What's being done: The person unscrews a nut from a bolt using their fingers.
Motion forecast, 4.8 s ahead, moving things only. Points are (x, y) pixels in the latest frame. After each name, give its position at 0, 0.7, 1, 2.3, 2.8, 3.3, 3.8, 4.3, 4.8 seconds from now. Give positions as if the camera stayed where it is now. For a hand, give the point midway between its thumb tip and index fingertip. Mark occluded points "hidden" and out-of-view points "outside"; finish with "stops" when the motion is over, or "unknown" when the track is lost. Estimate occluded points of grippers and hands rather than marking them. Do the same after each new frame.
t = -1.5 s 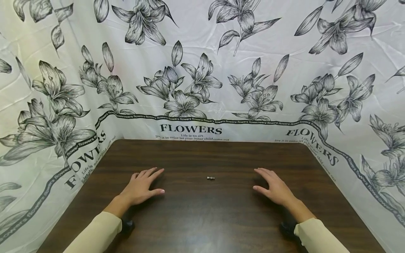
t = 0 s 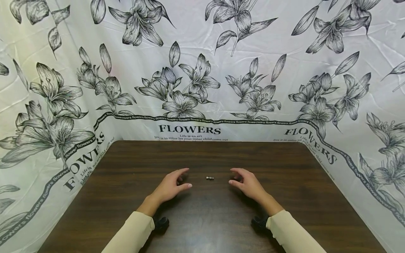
left hand: (185, 178) (195, 181) (199, 180) (204, 179) (203, 177) (204, 177) (206, 176) stops
right hand: (226, 177) (214, 178) (212, 179) (208, 180) (208, 177) (208, 176) stops

